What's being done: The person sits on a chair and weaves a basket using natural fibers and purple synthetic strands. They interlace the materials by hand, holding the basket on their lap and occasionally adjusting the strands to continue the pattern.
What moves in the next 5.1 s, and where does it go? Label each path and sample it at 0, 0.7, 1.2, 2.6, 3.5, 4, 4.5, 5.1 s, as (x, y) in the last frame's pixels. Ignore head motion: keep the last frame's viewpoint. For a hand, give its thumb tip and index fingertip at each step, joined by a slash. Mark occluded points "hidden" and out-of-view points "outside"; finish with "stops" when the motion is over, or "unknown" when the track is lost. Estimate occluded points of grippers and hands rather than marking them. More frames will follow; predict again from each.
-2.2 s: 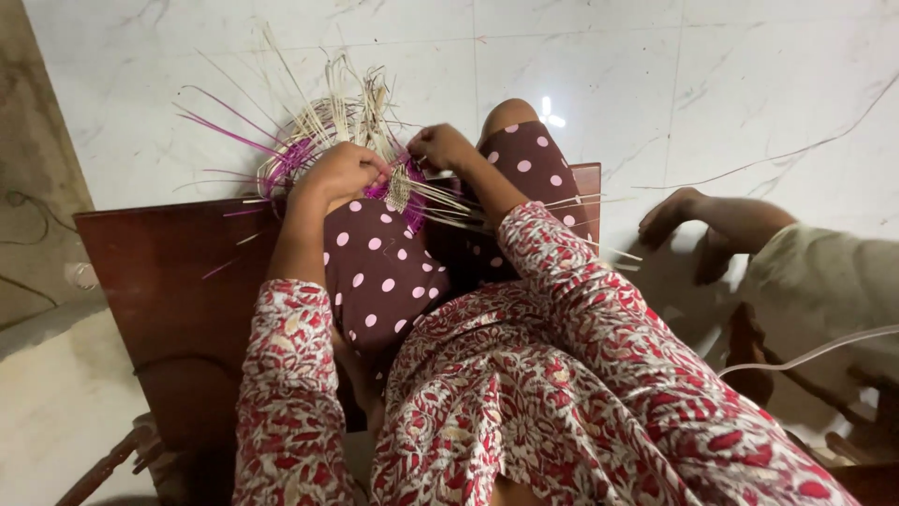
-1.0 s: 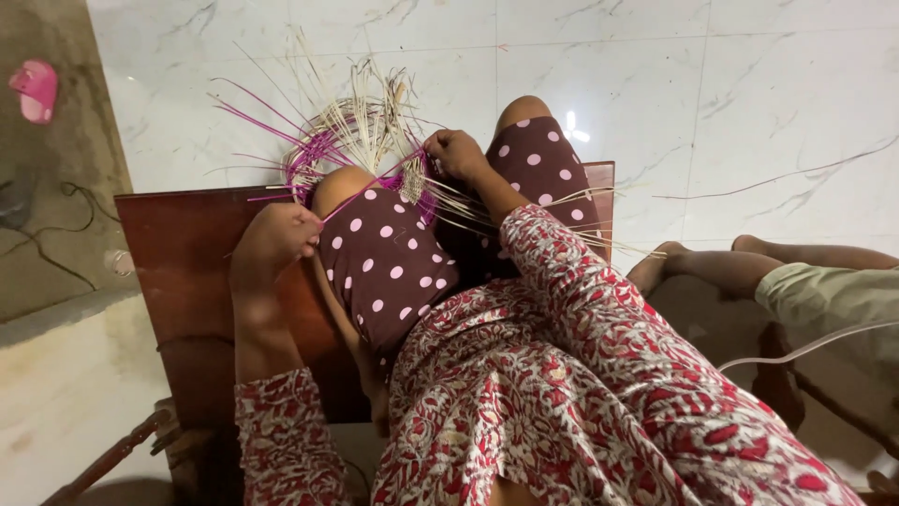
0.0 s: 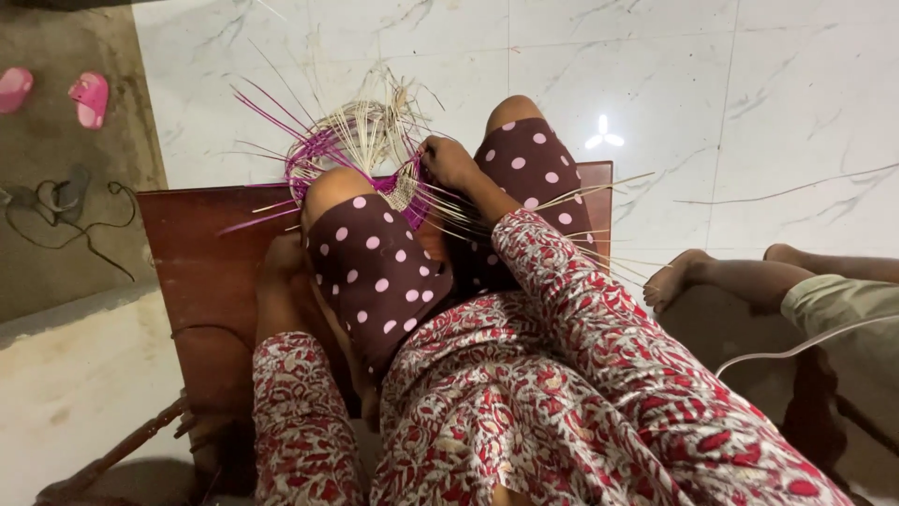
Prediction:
partly woven basket of natural and purple strands: (362, 157) (352, 155) (351, 158) (348, 158) (340, 155) stops
left hand: (307, 245)/(316, 256) (378, 173)/(383, 164) (398, 182)/(403, 177) (402, 172)/(403, 168) (401, 170)/(394, 176) (395, 172)/(396, 178) (401, 178)/(396, 187) (394, 171)/(397, 186)
right hand: (419, 157)/(419, 156) (420, 160)/(420, 159) (421, 166)/(419, 163) (392, 160)/(404, 157) (373, 139)/(383, 154) (375, 187)/(385, 188) (394, 153)/(401, 162) (383, 187)/(401, 181)

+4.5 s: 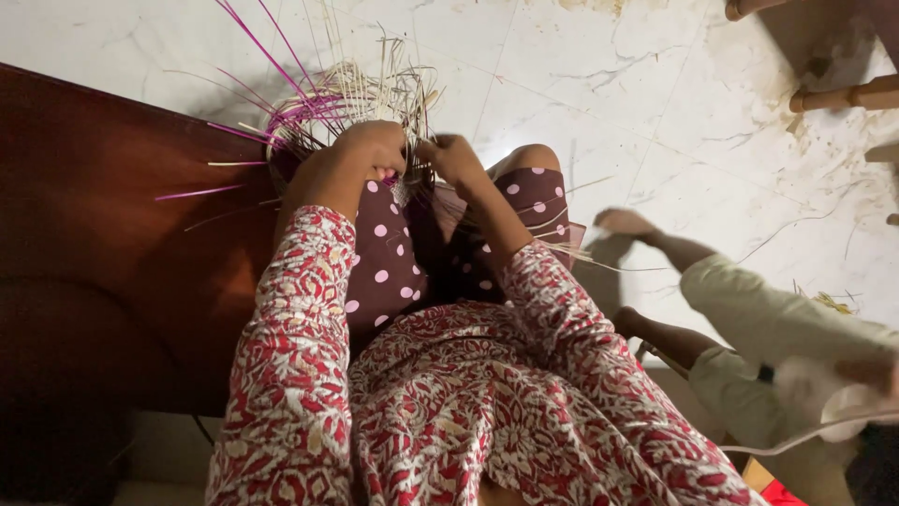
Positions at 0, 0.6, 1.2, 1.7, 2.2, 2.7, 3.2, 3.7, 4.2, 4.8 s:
right hand: (415, 152)/(415, 162) (399, 185)/(413, 182) (408, 148)/(419, 149) (411, 178)/(426, 179) (412, 153)/(423, 155) (410, 176)/(423, 171) (413, 138)/(427, 150) (410, 184)/(425, 172) (412, 150)/(431, 145) (421, 171)/(431, 176)

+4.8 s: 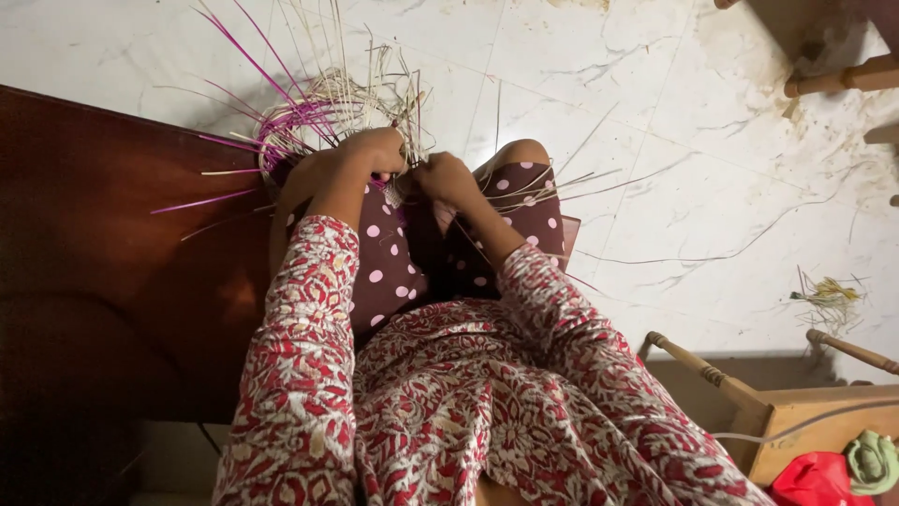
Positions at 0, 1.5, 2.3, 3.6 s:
right hand: (413, 173)/(424, 178) (404, 180)/(421, 174) (410, 150)/(425, 152) (415, 176)/(418, 186)

